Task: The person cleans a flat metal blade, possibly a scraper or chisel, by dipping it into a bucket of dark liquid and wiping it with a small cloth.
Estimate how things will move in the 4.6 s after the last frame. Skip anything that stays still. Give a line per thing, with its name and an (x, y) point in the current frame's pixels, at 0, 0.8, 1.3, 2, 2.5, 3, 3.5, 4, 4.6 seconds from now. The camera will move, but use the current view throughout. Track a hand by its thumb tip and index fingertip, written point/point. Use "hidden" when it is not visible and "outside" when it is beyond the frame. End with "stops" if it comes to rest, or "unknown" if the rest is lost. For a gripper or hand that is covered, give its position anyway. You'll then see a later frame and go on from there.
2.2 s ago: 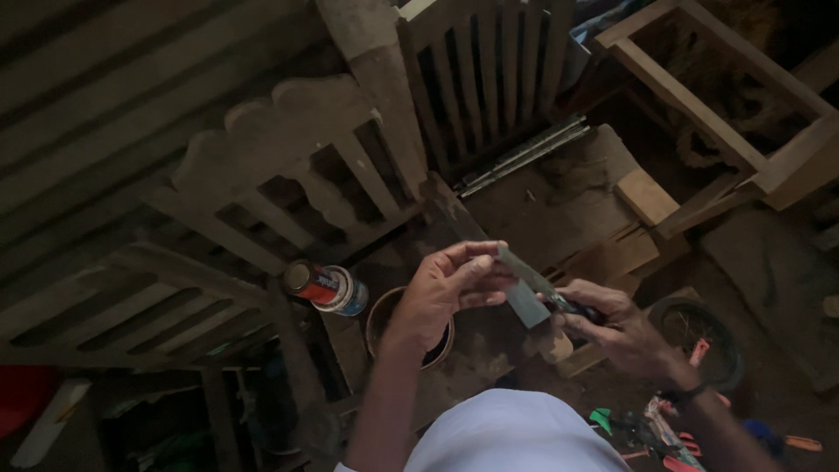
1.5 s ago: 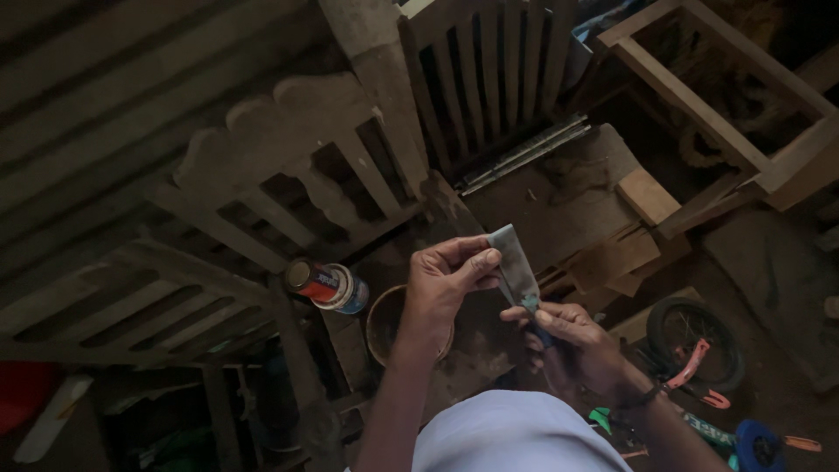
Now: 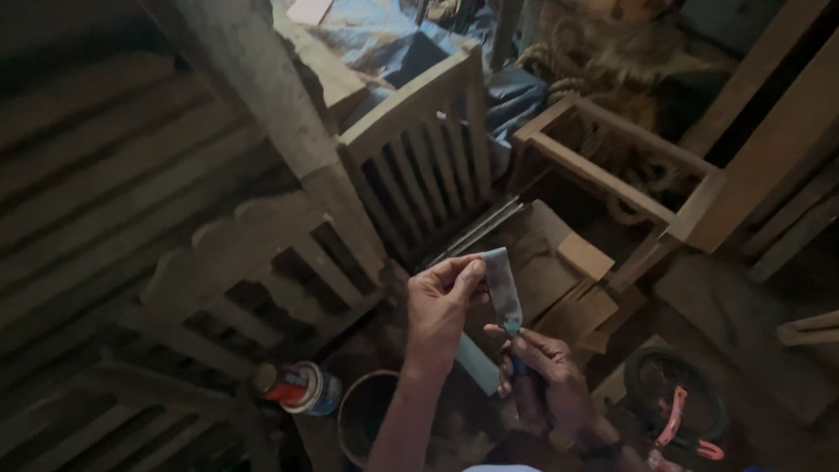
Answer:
wide chisel with blue-collared wooden handle: (513, 326) (491, 337) (445, 391) (421, 428) (453, 418) (528, 395) (550, 422) (551, 429) (562, 437)
left hand: (479, 262)/(488, 256) (443, 273)/(452, 276) (376, 363)/(383, 364) (417, 424)/(405, 399) (393, 399)/(397, 407) (523, 401)/(505, 371) (524, 419)/(516, 383) (535, 423)/(526, 394) (536, 407)/(525, 388)
right hand: (518, 340)/(491, 330) (499, 351)/(484, 348) (453, 402)/(443, 407) (434, 426)/(427, 430) (484, 451)/(463, 409) (559, 431)/(538, 386) (571, 438)/(562, 426) (568, 448)/(562, 435) (574, 450)/(567, 435)

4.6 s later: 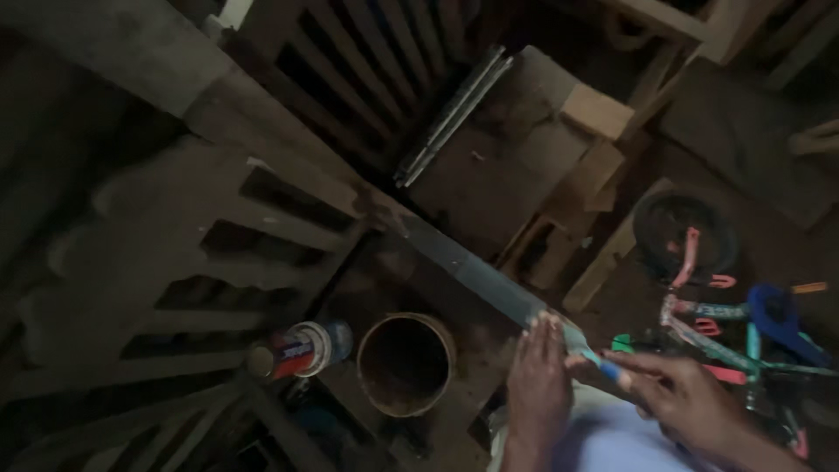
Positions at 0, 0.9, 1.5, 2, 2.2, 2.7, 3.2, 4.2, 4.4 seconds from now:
wide chisel with blue-collared wooden handle: (590, 355) (526, 316) (551, 335) (537, 321) (577, 346) (588, 357) (593, 362) (550, 332) (568, 347)
left hand: (560, 333)/(542, 308) (512, 320)/(502, 292) (526, 333)/(520, 306) (518, 320)/(516, 301) (539, 335)/(528, 311) (555, 342)/(540, 308) (559, 341)/(546, 310) (527, 338)/(519, 309) (528, 333)/(520, 313)
right hand: (603, 364)/(591, 345) (558, 335)/(540, 320) (573, 350)/(564, 333) (567, 339)/(554, 327) (593, 359)/(581, 341) (607, 366)/(600, 351) (607, 367)/(600, 352) (581, 351)/(568, 340) (588, 354)/(573, 333)

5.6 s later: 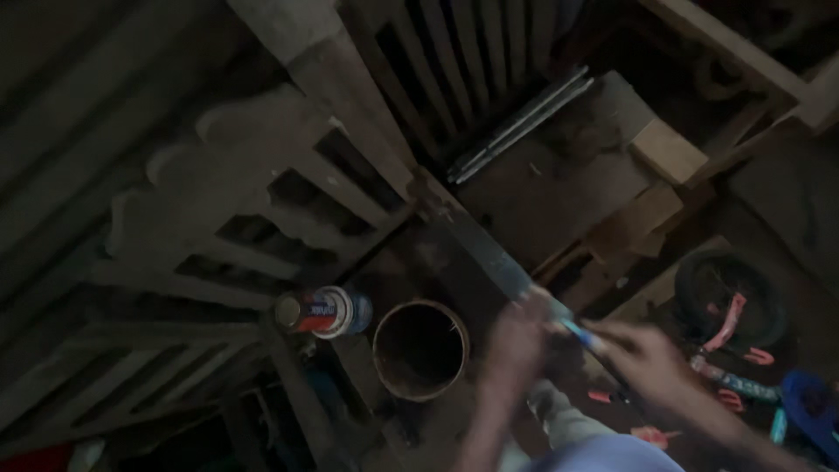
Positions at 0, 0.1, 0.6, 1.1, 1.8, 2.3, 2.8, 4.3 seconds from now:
wide chisel with blue-collared wooden handle: (570, 325) (538, 301) (554, 309) (567, 331) (517, 301) (536, 283) (436, 293) (429, 319)
left hand: (545, 343)/(546, 323) (529, 316)/(526, 288) (540, 320)/(538, 298) (540, 338)/(537, 305) (511, 307)/(500, 283) (510, 292)/(507, 270) (349, 260)/(346, 237) (295, 351)/(306, 332)
right hand: (595, 345)/(585, 330) (569, 321)/(560, 308) (581, 330)/(570, 311) (592, 349)/(582, 331) (546, 317)/(540, 306) (567, 302)/(554, 291) (491, 304)/(467, 277) (482, 325)/(471, 285)

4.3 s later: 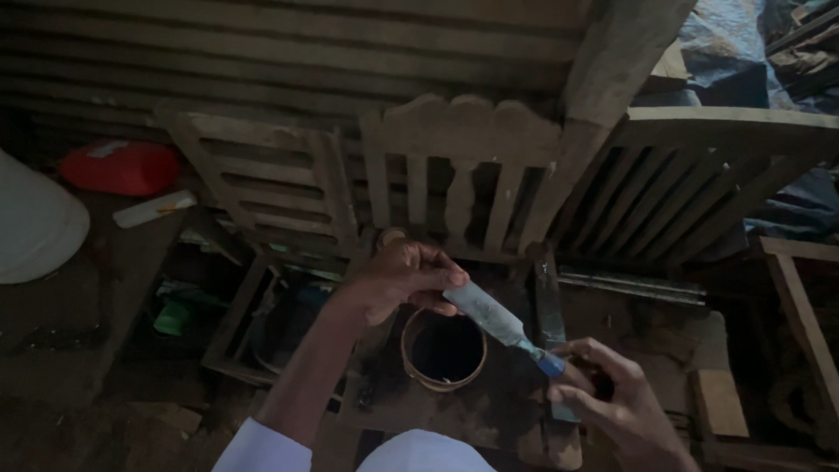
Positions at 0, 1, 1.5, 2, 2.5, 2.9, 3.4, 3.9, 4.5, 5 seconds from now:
wide chisel with blue-collared wooden handle: (530, 347) (501, 317) (496, 316) (503, 321) (591, 329) (753, 420) outside outside outside outside
left hand: (460, 279)/(463, 278) (416, 272)/(418, 275) (400, 259)/(410, 264) (422, 257)/(436, 252) (557, 251)/(564, 236) (823, 340)/(811, 329) outside outside outside/(826, 379) (788, 387)/(763, 378)
right hand: (550, 387)/(554, 363) (530, 349)/(529, 317) (522, 342)/(523, 318) (524, 352)/(525, 327) (588, 367)/(603, 348) (708, 448)/(733, 447) outside outside outside outside

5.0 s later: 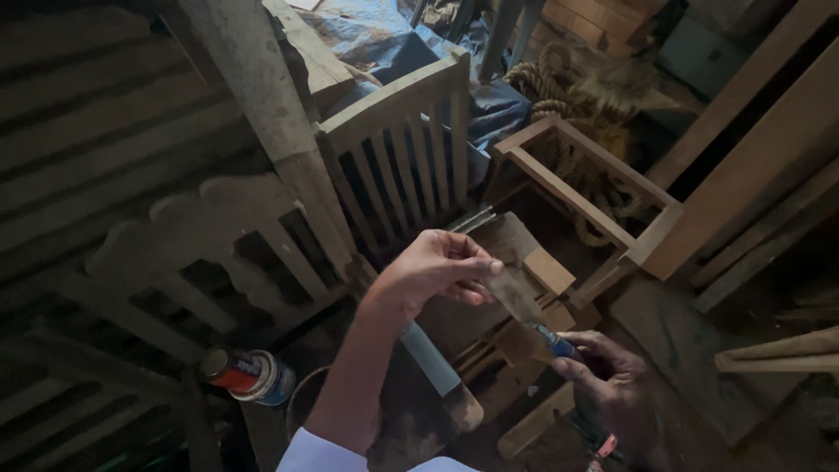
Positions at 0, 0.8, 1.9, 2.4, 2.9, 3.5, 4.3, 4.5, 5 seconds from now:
wide chisel with blue-collared wooden handle: (545, 333) (531, 331) (551, 347) (521, 344) (421, 377) (361, 404) (480, 394) (481, 395) (490, 412)
left hand: (494, 261)/(488, 264) (533, 260)/(541, 255) (553, 243)/(570, 248) (483, 250)/(502, 254) (317, 367)/(327, 375) (326, 395)/(329, 390) (473, 400)/(458, 371) (474, 399)/(458, 369) (476, 418)/(467, 384)
right hand: (557, 363)/(556, 346) (552, 354)/(513, 354) (564, 371)/(529, 364) (541, 365)/(511, 360) (439, 400)/(437, 389) (382, 426)/(382, 400) (502, 421)/(500, 392) (501, 412)/(499, 399) (508, 424)/(508, 414)

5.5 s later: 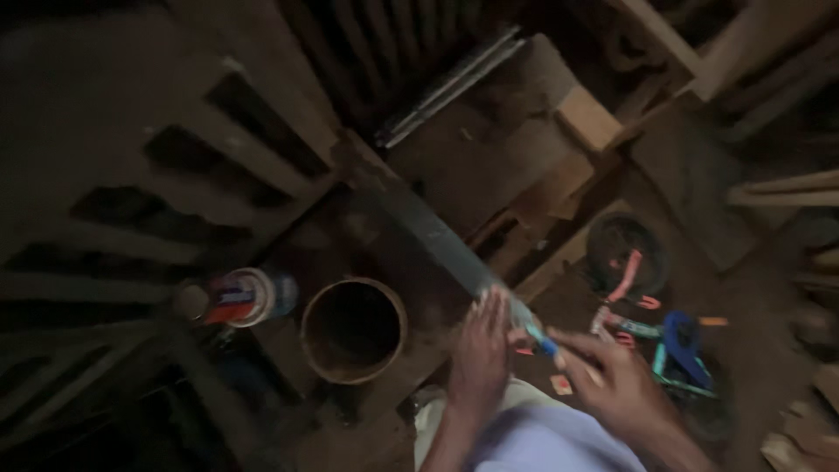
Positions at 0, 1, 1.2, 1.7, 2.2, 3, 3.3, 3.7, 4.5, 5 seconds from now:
wide chisel with blue-collared wooden handle: (535, 332) (564, 355) (501, 279) (493, 280) (500, 286) (522, 340) (492, 286) (525, 326) (501, 284) (495, 278)
left hand: (509, 327)/(496, 285) (525, 335)/(523, 298) (487, 290)/(482, 262) (478, 289)/(477, 260) (485, 300)/(488, 285) (498, 321)/(497, 316) (492, 311)/(479, 274) (498, 311)/(493, 296) (485, 289)/(483, 261) (490, 304)/(489, 270)
right hand: (553, 348)/(544, 324) (576, 363)/(565, 342) (528, 304)/(523, 286) (519, 301)/(513, 283) (528, 312)/(520, 296) (541, 360)/(530, 339) (512, 306)/(502, 289) (537, 337)/(519, 314) (526, 309)/(516, 294) (520, 299)/(514, 284)

